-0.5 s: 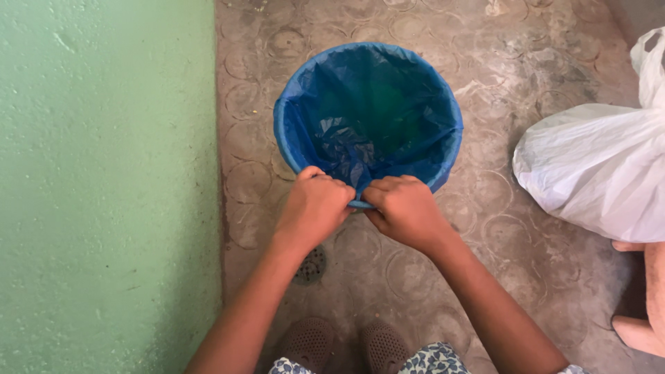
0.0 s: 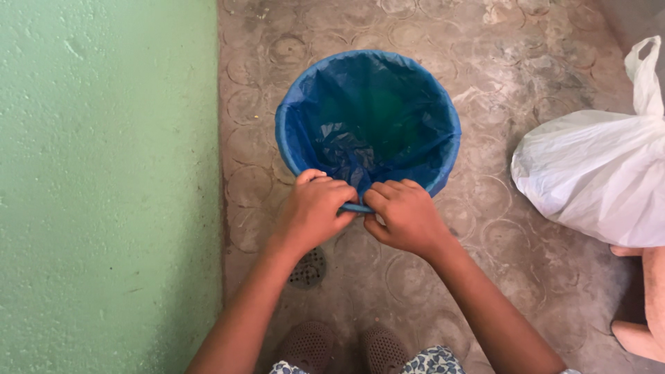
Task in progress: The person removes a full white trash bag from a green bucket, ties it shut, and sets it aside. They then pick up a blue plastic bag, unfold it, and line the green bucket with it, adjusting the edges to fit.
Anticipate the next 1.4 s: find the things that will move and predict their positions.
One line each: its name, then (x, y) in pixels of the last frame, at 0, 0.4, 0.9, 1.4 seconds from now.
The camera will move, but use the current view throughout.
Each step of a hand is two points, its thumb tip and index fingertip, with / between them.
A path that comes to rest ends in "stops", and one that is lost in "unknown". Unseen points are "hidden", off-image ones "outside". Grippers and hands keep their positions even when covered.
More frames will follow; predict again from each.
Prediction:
green bucket: (368, 133) (369, 133) (367, 127) (365, 119)
blue plastic bag: (364, 140) (365, 140) (364, 134) (361, 124)
left hand: (356, 209)/(349, 205) (359, 218)/(355, 203) (343, 202)/(347, 195) (345, 190)/(344, 184)
right hand: (370, 219)/(368, 202) (369, 218)/(370, 201) (362, 205)/(365, 199) (364, 199)/(364, 184)

